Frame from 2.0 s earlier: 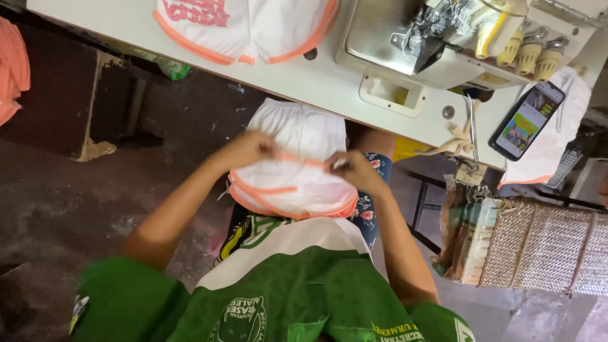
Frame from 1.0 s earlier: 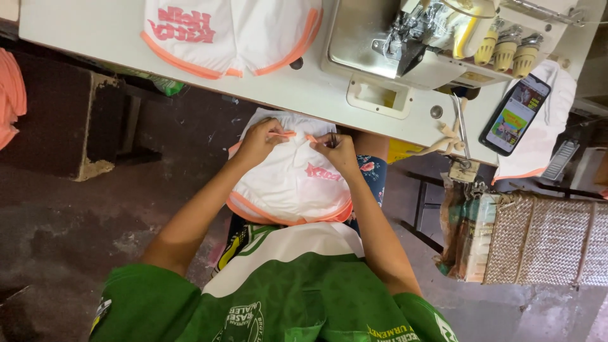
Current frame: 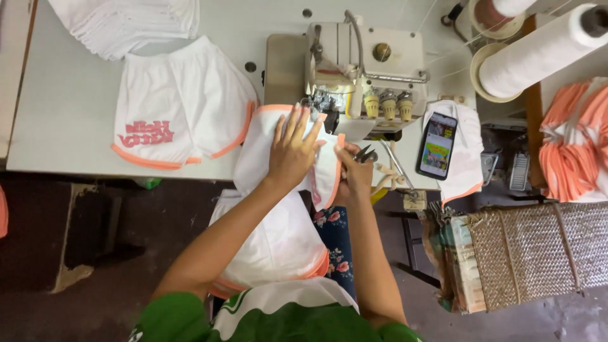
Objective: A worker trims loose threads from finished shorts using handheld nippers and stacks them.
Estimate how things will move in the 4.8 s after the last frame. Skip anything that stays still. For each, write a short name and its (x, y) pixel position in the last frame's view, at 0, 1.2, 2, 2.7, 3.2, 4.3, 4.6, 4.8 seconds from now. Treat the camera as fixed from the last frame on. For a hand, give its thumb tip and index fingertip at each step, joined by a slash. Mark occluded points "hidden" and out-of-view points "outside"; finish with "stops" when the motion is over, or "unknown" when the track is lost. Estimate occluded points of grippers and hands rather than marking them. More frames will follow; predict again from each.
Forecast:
black thread nippers: (364, 155) (354, 147) (340, 157) (340, 157) (323, 154) (310, 168) (319, 145) (305, 131)
white shorts with orange trim: (283, 157) (288, 146) (287, 95) (269, 90) (273, 141) (279, 148) (275, 155) (272, 162)
left hand: (325, 141)/(321, 119) (295, 126)/(295, 128) (295, 148)/(310, 140) (265, 98)/(248, 92) (266, 156)/(272, 158) (274, 131)/(280, 107) (269, 123)/(261, 103) (268, 132)/(265, 127)
right hand: (338, 148)/(340, 147) (337, 136)/(333, 137) (317, 146)/(321, 153) (324, 141)/(326, 161) (299, 148)/(303, 151) (301, 165)/(302, 162) (308, 145)/(303, 133) (299, 136)/(295, 130)

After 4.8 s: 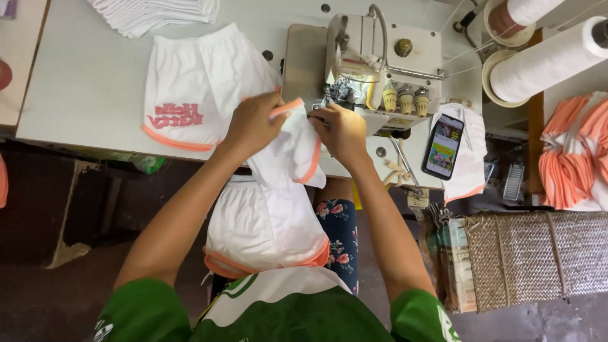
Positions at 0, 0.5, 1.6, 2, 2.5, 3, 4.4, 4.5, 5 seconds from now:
black thread nippers: (320, 120) (311, 106) (314, 234) (300, 204) (300, 196) (296, 198) (366, 155) (362, 157) (366, 152)
white shorts with orange trim: (287, 147) (207, 133) (199, 82) stops
white shorts with orange trim: (266, 224) (266, 224) (264, 217) (266, 220) (265, 219) (266, 219) (292, 159) (287, 154) (294, 141)
left hand: (285, 117)/(282, 112) (140, 115)/(144, 104) (239, 245)/(243, 245) (240, 211)/(242, 210) (249, 193)/(251, 210) (260, 216)/(260, 211) (327, 119)/(325, 113) (324, 117)/(320, 118) (323, 122)/(327, 106)
right hand: (314, 124)/(310, 118) (286, 107)/(282, 98) (307, 244)/(301, 242) (292, 210)/(288, 205) (286, 208)/(284, 205) (282, 205)/(284, 201) (338, 153)/(347, 144) (335, 155)/(343, 149) (343, 142)/(346, 141)

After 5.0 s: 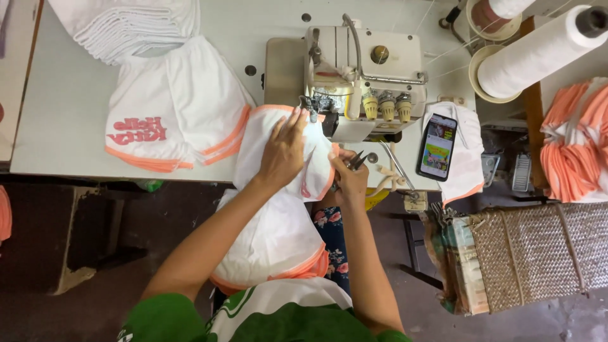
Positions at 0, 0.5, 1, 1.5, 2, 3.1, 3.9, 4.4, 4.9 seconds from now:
black thread nippers: (355, 161) (350, 151) (348, 150) (339, 159) (334, 144) (336, 157) (303, 171) (302, 131) (305, 152)
white shorts with orange trim: (283, 154) (287, 149) (282, 147) (260, 88) (276, 84) (277, 136) (270, 142) (266, 165) (196, 232)
left hand: (307, 136)/(309, 119) (303, 88)/(303, 90) (324, 132)/(325, 131) (278, 151)/(287, 128) (259, 135)/(281, 121) (297, 128)/(301, 109) (273, 118)/(279, 91) (269, 135)/(265, 128) (173, 195)/(184, 169)
right hand: (331, 153)/(334, 152) (331, 141)/(329, 144) (331, 138)/(327, 143) (316, 148)/(316, 151) (311, 131)/(315, 146) (313, 148)/(316, 155) (294, 162)/(297, 166) (301, 137)/(297, 128) (282, 162)/(278, 154)

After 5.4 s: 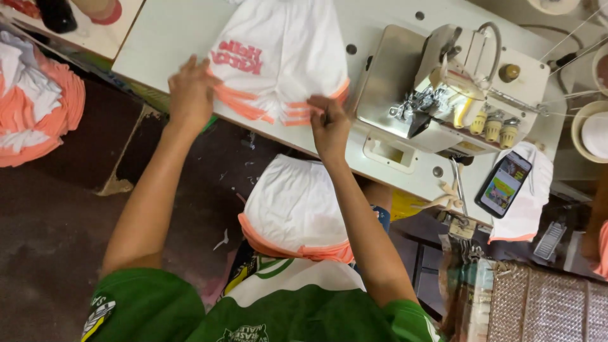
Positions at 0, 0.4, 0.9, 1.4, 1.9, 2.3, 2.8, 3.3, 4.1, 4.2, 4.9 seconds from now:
black thread nippers: (324, 118) (336, 240) (343, 187) (342, 193) (348, 190) (422, 183) (426, 167) (430, 163) (431, 153) (430, 153) (418, 160)
white shorts with orange trim: (296, 207) (302, 205) (298, 210) (299, 210) (301, 211) (339, 161) (343, 148) (353, 140) (356, 142) (352, 139) (363, 75)
left hand: (212, 94)/(223, 85) (275, 245)/(276, 240) (291, 175)/(291, 172) (304, 186)/(302, 180) (306, 179)/(303, 175) (382, 136)/(378, 127) (410, 145)/(410, 126) (395, 112)/(404, 98) (384, 116)/(383, 118) (398, 129)/(399, 129) (391, 146)/(406, 132)
right hand: (316, 115)/(313, 106) (323, 250)/(320, 242) (335, 189)/(336, 185) (329, 193)/(328, 188) (331, 192)/(333, 187) (393, 174)/(398, 173) (406, 155)/(407, 156) (413, 148)/(416, 150) (418, 141)/(409, 145) (417, 140)/(409, 144) (402, 146)/(400, 149)

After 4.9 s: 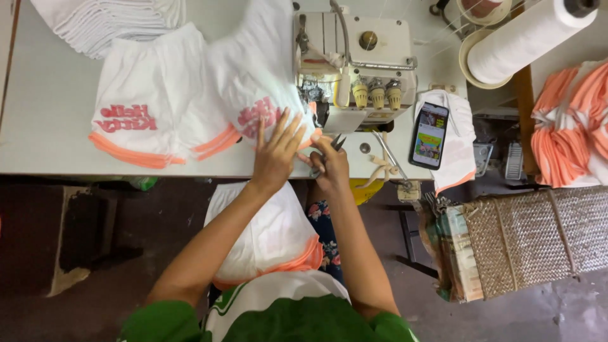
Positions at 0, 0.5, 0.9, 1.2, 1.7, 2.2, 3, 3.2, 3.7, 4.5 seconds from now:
black thread nippers: (334, 145) (326, 137) (332, 144) (322, 148) (335, 143) (283, 114) (296, 121) (317, 160) (254, 126) (294, 252)
white shorts with orange trim: (261, 81) (262, 77) (261, 78) (275, 137) (278, 132) (266, 115) (275, 159) (276, 179) (145, 98) (177, 135)
white shorts with orange trim: (266, 236) (266, 236) (266, 236) (266, 236) (266, 236) (266, 236) (266, 236) (266, 236) (266, 236) (252, 229)
left hand: (298, 144)/(305, 126) (252, 121)/(271, 108) (246, 70)/(244, 65) (243, 135)/(253, 140) (292, 122)/(295, 96) (278, 89)/(286, 59) (262, 134)/(268, 127) (266, 163)/(268, 155) outside (237, 279)/(234, 274)
right hand: (314, 138)/(315, 142) (305, 126)/(309, 139) (316, 130)/(311, 146) (305, 129)/(290, 143) (312, 139)/(315, 139) (279, 111)/(275, 111) (295, 126)/(288, 122) (299, 164)/(301, 151) (225, 115)/(209, 114) (283, 263)/(276, 262)

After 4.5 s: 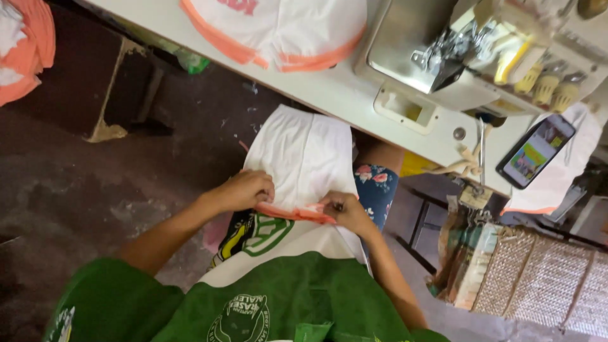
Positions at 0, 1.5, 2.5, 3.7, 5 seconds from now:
black thread nippers: (337, 206) (351, 160) (454, 137) (459, 121) (448, 124)
white shorts with orange trim: (299, 163) (303, 146) (360, 105) (373, 84) (376, 84)
left hand: (271, 205)/(270, 200) (300, 154)/(297, 148) (428, 93)/(439, 72) outside (335, 89)/(333, 65)
right hand: (322, 211)/(316, 208) (328, 169)/(331, 161) (429, 117)/(427, 116) (438, 99)/(438, 99) (443, 98)/(435, 105)

